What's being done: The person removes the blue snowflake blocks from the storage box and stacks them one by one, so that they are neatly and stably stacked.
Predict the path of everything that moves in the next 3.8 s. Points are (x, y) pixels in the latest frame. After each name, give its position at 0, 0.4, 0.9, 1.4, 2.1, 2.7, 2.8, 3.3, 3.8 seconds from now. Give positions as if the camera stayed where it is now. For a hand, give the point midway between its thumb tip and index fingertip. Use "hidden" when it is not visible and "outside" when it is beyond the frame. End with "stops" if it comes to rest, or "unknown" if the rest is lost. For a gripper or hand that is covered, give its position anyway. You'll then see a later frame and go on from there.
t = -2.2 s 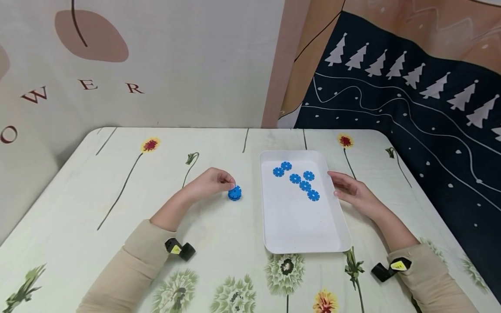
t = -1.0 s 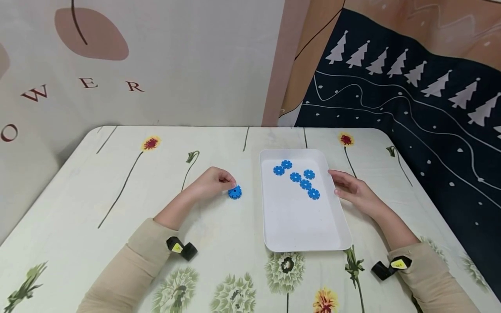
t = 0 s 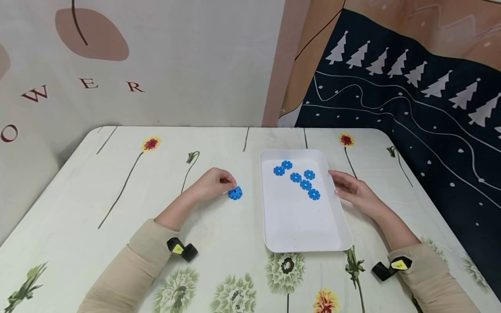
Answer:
left hand: (228, 187) (229, 187) (230, 188) (233, 181) (268, 177) (301, 192) (303, 194) (310, 195) (309, 196)

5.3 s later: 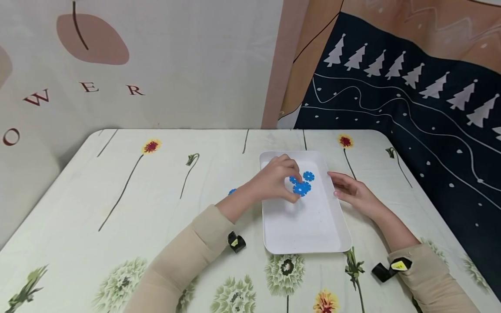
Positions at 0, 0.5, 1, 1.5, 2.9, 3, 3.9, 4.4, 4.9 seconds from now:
blue snowflake block: (300, 190) (282, 188) (262, 186) (247, 186) (235, 193) stops
left hand: (294, 191) (275, 190) (256, 188) (239, 188) (228, 194) (228, 194) (228, 195) (227, 196) (229, 185)

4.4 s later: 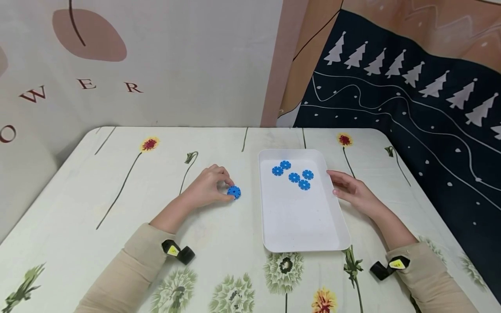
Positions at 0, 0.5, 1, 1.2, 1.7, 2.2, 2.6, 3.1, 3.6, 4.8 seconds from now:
blue snowflake block: (305, 184) (305, 184) (305, 184) (305, 184) (305, 184) (305, 184) (304, 185) (303, 186) (305, 183) (280, 177)
left hand: (227, 194) (229, 184) (252, 176) (266, 175) (292, 182) (299, 184) (300, 187) (299, 188) (301, 185) (275, 179)

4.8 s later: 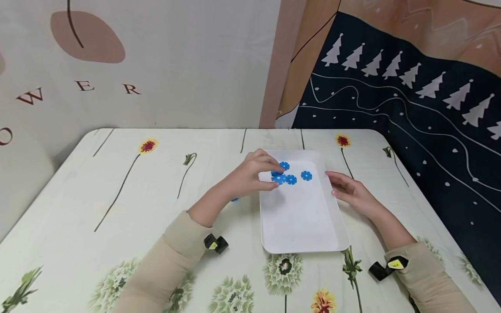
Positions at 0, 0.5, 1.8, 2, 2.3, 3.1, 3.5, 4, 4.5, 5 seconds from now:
blue snowflake block: (279, 178) (260, 181) (234, 191) stops
left hand: (274, 180) (255, 184) (228, 192) (227, 193) (226, 194) (226, 196) (226, 196) (226, 187) (244, 175) (267, 170)

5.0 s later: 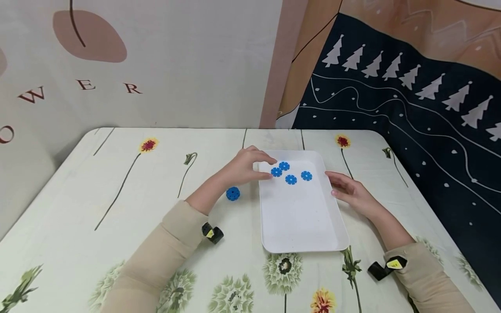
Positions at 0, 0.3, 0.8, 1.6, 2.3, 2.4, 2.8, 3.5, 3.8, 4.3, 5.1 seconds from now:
blue snowflake block: (291, 179) (291, 179) (291, 179) (290, 182) (290, 179) (290, 177) (285, 175) (265, 175) (257, 177) (245, 182) (233, 188)
left hand: (268, 170) (276, 173) (286, 179) (286, 183) (285, 181) (284, 179) (280, 177) (260, 177) (252, 179) (239, 184) (227, 190)

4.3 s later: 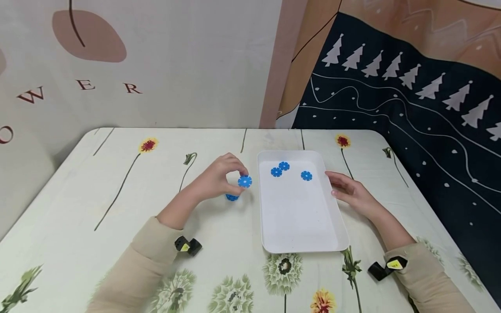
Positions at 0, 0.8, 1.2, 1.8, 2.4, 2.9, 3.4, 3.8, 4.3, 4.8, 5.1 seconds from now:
blue snowflake block: (245, 182) (233, 188) stops
left hand: (239, 184) (227, 190) (225, 191) (225, 192) (226, 193) (228, 188) (240, 174) (264, 171) (292, 175) (299, 174) (300, 175)

